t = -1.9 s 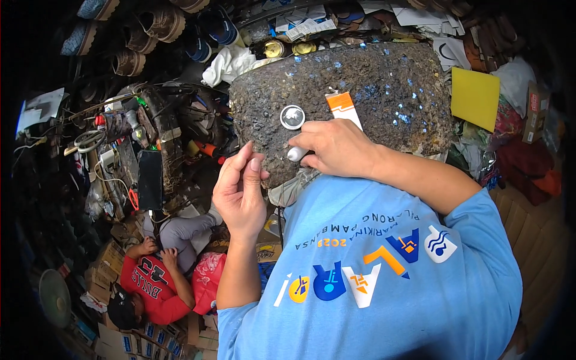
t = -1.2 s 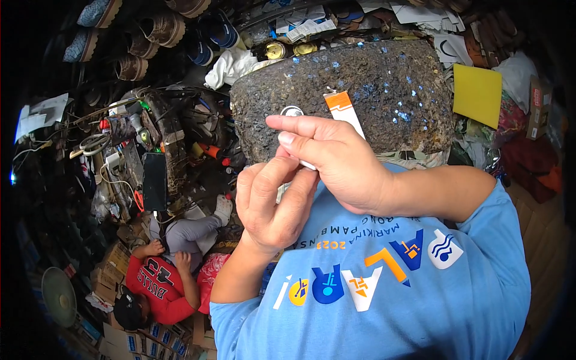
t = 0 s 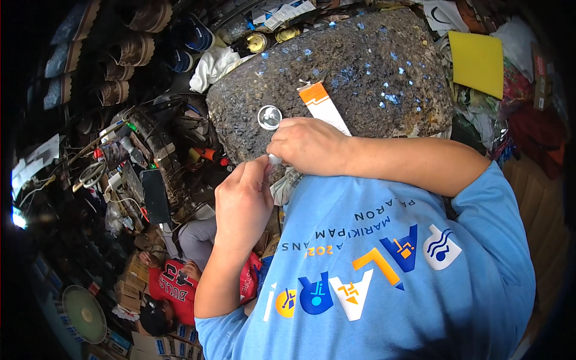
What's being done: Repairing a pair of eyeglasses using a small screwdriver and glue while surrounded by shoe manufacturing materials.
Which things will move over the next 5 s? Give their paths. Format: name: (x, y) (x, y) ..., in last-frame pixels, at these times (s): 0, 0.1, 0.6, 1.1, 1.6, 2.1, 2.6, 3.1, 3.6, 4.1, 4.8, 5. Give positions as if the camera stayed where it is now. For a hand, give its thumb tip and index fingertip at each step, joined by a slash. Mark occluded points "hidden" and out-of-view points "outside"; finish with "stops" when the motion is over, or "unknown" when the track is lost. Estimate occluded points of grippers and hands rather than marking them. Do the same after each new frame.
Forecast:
small white glue cap: hidden hidden hidden hidden (247, 172) (248, 169) (237, 170) (251, 179) (251, 174) (256, 172) (266, 161) (265, 164)
left hand: (265, 173)/(266, 164) (265, 171)/(266, 164) (266, 173)/(268, 166) (262, 170)/(263, 165) (235, 171)/(241, 169) (242, 169)/(244, 164) (237, 174)/(230, 158) (256, 182)/(240, 173) (255, 178)/(241, 170) (259, 176)/(245, 171) (266, 169)/(263, 162) (271, 165)/(268, 161)

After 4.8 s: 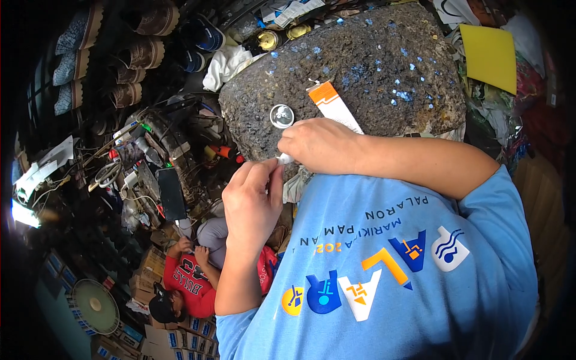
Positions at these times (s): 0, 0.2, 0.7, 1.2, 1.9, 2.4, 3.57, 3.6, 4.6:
small white glue bottle: (285, 158) (284, 160) (281, 164) (276, 152) (337, 136) (315, 151) (308, 106) (309, 108) (290, 106)
small white glue cap: (278, 161) (277, 164) (274, 169) (255, 184) (309, 163) hidden (276, 136) (278, 137) hidden
orange and white glue box: (334, 107) (334, 107) (334, 107) (342, 123) (369, 131) (339, 145) (346, 128) (346, 127) (335, 88)
left hand: (278, 169)/(275, 162) (283, 165)/(280, 161) (289, 165)/(282, 156) (276, 174)/(258, 167) (329, 158)/(315, 151) (316, 156)/(307, 147) (303, 123)/(288, 118) (305, 125)/(289, 120) (324, 143)/(295, 100)
right hand: (296, 154)/(294, 150) (295, 155)/(295, 152) (301, 158)/(297, 151) (350, 134)/(339, 112) (366, 138)/(348, 111) (360, 140)/(328, 127) (356, 139)/(335, 131) (357, 139)/(334, 134) (325, 136)/(324, 76)

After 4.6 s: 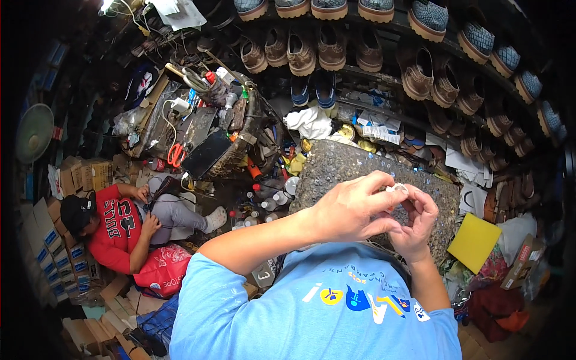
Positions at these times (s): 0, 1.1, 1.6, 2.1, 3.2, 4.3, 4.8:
orange and white glue box: (402, 200) (223, 55) (234, 76) stops
red-handled screwdriver: hidden hidden hidden hidden (404, 215) (422, 237) (417, 229)
left hand: (390, 219)/(404, 191) (210, 57)/(216, 42) (221, 83)/(226, 71) (212, 78)/(209, 73) (367, 212)/(371, 207) (407, 243)/(408, 227) (408, 238)/(416, 224)
right hand: (381, 218)/(411, 191) (404, 224)/(431, 192) (408, 230)/(431, 200) (405, 232)/(425, 203) (453, 197)/(447, 189) (459, 235)/(451, 228) (463, 294)/(461, 302)

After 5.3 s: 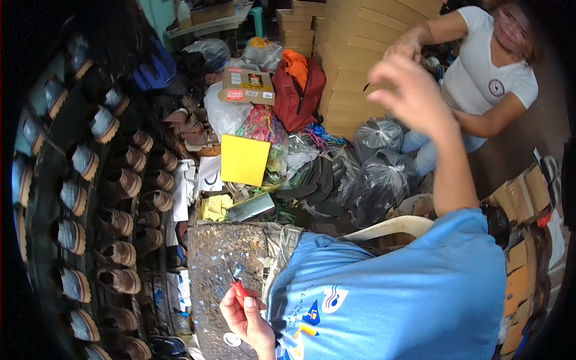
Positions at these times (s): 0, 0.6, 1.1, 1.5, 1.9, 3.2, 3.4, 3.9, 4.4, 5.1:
red-handled screwdriver: (239, 289) (245, 283) (244, 282) (244, 283) (234, 283) (237, 314) (222, 317) (219, 324) (251, 327) (250, 320)
black-framed eyeglasses: (408, 80) (403, 90) (398, 90) (395, 91) (387, 86) (178, 268) (188, 273) (216, 295) (254, 307) (248, 304)
left hand: (247, 299)/(234, 288) (253, 295)/(240, 284) (252, 294)/(241, 284) (252, 293)/(240, 283) (244, 292)/(229, 283) (227, 289)/(223, 303) (217, 291)/(214, 303) (236, 302)/(225, 316) (270, 309)/(258, 320) (264, 304)/(255, 312)
right hand: (380, 99)/(380, 85) (409, 97)/(394, 83) (403, 92)/(395, 86) (401, 87)/(398, 85) (393, 84)/(387, 78) (214, 281)/(200, 275) (215, 281)/(202, 278) (244, 282)/(228, 284) (289, 299)/(265, 306) (266, 293)/(255, 302)

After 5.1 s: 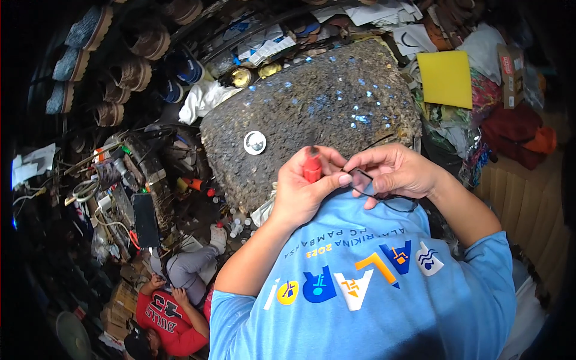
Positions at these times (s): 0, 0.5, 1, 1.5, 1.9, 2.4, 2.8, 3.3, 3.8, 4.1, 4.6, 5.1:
red-handled screwdriver: (312, 166) (264, 172) (243, 181) (230, 172) (230, 168) (231, 163) (277, 181) (290, 179) (290, 179) (290, 180) (263, 182) (237, 161)
black-framed eyeglasses: (380, 191) (369, 162) (360, 159) (354, 160) (353, 159) (350, 160) stops
left hand: (346, 178)/(329, 171) (275, 175)/(266, 166) (246, 193)/(229, 182) (221, 176)/(221, 172) unknown
right hand: (375, 187)/(345, 167) (361, 160)/(337, 139) (348, 150)/(331, 133) (341, 150)/(326, 137) (340, 148)/(326, 135) (335, 150)/(323, 137) (333, 158)/(321, 139) (332, 163)/(318, 141) stops

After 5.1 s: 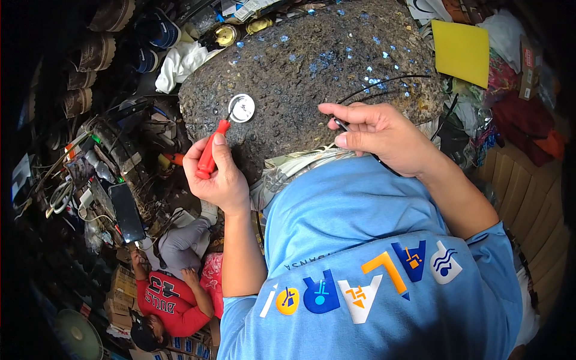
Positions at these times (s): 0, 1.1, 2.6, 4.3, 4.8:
red-handled screwdriver: (218, 138) (280, 158) (260, 165) (242, 135) (242, 135)
black-framed eyeglasses: (357, 138) (356, 135) (363, 136) (370, 177) (368, 181)
left hand: (214, 136)/(208, 140) (275, 159)/(259, 154) (268, 176)/(248, 164) (350, 182)/(348, 175) (348, 188)/(350, 180)
right hand: (339, 143)/(320, 109) (338, 145)/(321, 113) (351, 142)/(327, 115) (370, 183)/(375, 177) (368, 190)/(374, 181)

